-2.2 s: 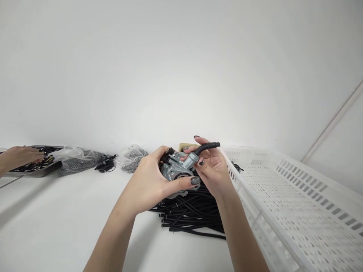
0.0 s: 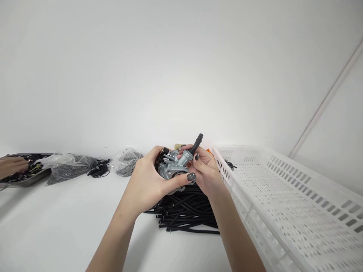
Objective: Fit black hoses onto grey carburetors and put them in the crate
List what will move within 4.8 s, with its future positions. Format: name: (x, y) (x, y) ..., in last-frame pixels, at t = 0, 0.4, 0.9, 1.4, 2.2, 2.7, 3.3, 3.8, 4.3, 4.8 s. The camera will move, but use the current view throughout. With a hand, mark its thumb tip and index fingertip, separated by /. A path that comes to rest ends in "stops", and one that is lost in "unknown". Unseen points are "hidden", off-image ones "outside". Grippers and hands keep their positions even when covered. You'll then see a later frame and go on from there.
metal cap with black rubber elbow: (195, 146) (194, 146) (199, 148) (197, 148) (192, 145) (197, 147) (198, 149) (197, 150) (200, 155) (200, 154)
left hand: (187, 174)/(173, 159) (189, 173)/(174, 158) (190, 174)/(173, 157) (189, 173)/(174, 157) (186, 169)/(176, 155) (192, 171)/(178, 158) (193, 178)/(179, 163) (190, 177)/(178, 157) (193, 179)/(180, 161) (194, 176)/(179, 158)
right hand: (193, 153)/(183, 150) (192, 154)/(184, 151) (189, 155)/(185, 152) (185, 157)/(182, 145) (199, 150)/(191, 153) (195, 151)/(184, 152) (193, 163)/(183, 155) (197, 160)/(187, 148) (193, 159)/(190, 156) (194, 158)/(191, 154)

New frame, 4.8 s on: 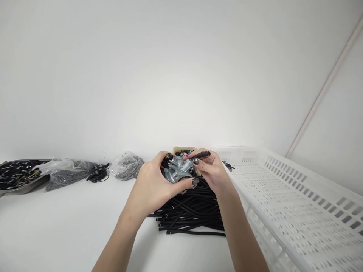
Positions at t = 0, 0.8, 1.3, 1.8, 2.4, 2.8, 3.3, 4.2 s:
grey carburetor: (178, 172) (170, 157) (128, 151) (143, 151) (153, 153) (152, 152) (150, 153) (167, 155)
metal cap with black rubber elbow: (197, 156) (166, 131) (107, 136) (127, 127) (143, 126) (140, 125) (147, 125) (161, 127)
long black hose: hidden hidden hidden (222, 144) (218, 166) (217, 165) (218, 179) (185, 141)
left hand: (192, 177)/(178, 160) (162, 143)/(168, 145) (110, 142)/(122, 144) (136, 140)/(136, 138) (155, 143)/(143, 136) (156, 144)/(142, 138) (162, 148)/(141, 139) (164, 146)/(160, 140)
right hand: (192, 160)/(189, 157) (192, 146)/(189, 141) (169, 178)/(165, 179) (212, 141)/(214, 143) (176, 159)/(176, 160) (175, 160)/(181, 167) (170, 160)/(177, 169) (181, 156)/(194, 138)

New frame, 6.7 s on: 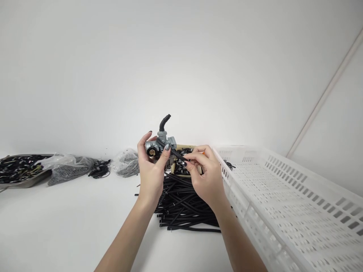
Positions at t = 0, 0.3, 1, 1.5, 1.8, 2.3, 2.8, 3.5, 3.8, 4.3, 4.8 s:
grey carburetor: (162, 150) (163, 152) (174, 154) (187, 174) (186, 177) (172, 153) (250, 87) (232, 163) stops
metal cap with black rubber elbow: (163, 124) (164, 125) (179, 129) (200, 147) (200, 151) (175, 126) (275, 60) hidden hidden hidden hidden
long black hose: (178, 156) (179, 153) (181, 162) (180, 175) (179, 179) (176, 158) (252, 94) hidden hidden hidden hidden
left hand: (171, 146)/(152, 133) (173, 145)/(154, 134) (180, 149)/(167, 134) (180, 148)/(193, 152) (182, 150)/(195, 154) (163, 141)/(164, 132) (146, 147)/(151, 123) (158, 145)/(166, 138) (163, 146)/(171, 142) (167, 147)/(173, 145) (166, 147)/(171, 146)
right hand: (187, 160)/(180, 161) (181, 158)/(183, 158) (179, 158)/(179, 142) (199, 149)/(194, 142) (196, 151)/(192, 149) (171, 168)/(182, 137) (242, 99)/(261, 79) (231, 160)/(233, 158) (232, 160)/(234, 158) (230, 161)/(231, 159) (229, 155)/(231, 152)

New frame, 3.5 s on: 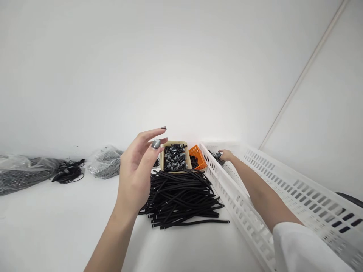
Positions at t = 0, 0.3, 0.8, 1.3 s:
left hand: (159, 139)/(166, 132) (165, 141)/(171, 136) (169, 142)/(173, 140) (167, 142)/(171, 141)

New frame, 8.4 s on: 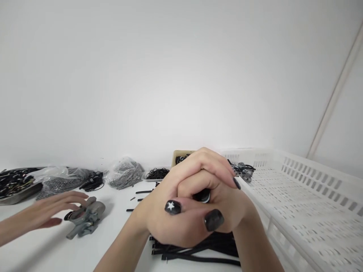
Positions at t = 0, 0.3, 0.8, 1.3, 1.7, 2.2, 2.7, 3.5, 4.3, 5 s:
grey carburetor: (86, 218) (86, 218) (86, 218) (86, 218) (86, 218) (86, 218) (86, 218) (86, 218) outside (173, 224)
metal cap with black rubber elbow: (201, 196) (200, 192) (199, 188) (191, 190) hidden hidden hidden hidden (233, 161) (209, 149)
left hand: (222, 212)/(234, 193) (223, 217)/(230, 185) (227, 215)/(223, 183) (207, 215)/(197, 192) (197, 157)/(210, 160) (188, 146)/(208, 154) (194, 156)/(215, 151) (69, 235)/(63, 228) (113, 263)/outside (181, 225)/(169, 193)
right hand: (176, 206)/(187, 218) (172, 205)/(189, 215) (177, 197)/(196, 208) (163, 204)/(188, 206) (168, 173)/(182, 193) (168, 167)/(181, 185) (169, 180)/(183, 195) unknown

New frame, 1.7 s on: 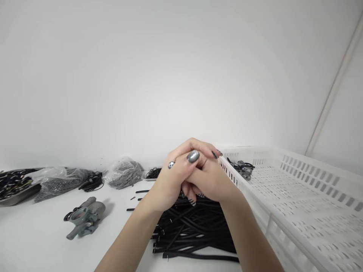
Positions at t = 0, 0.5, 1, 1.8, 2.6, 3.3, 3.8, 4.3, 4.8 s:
grey carburetor: (86, 217) (86, 217) (86, 217) (86, 217) outside (174, 223) (197, 175) (194, 180) (192, 183)
metal cap with black rubber elbow: hidden hidden hidden hidden (233, 158) (209, 147) (206, 132) stops
left hand: (197, 155)/(210, 159) (188, 145)/(208, 152) (194, 154)/(215, 149) (69, 236)/(62, 229) (114, 263)/outside (182, 223)/(169, 192) (213, 165)/(200, 144) (210, 169)/(201, 152) (211, 171)/(200, 152)
right hand: (168, 172)/(182, 192) (168, 166)/(181, 183) (169, 179)/(183, 194) unknown

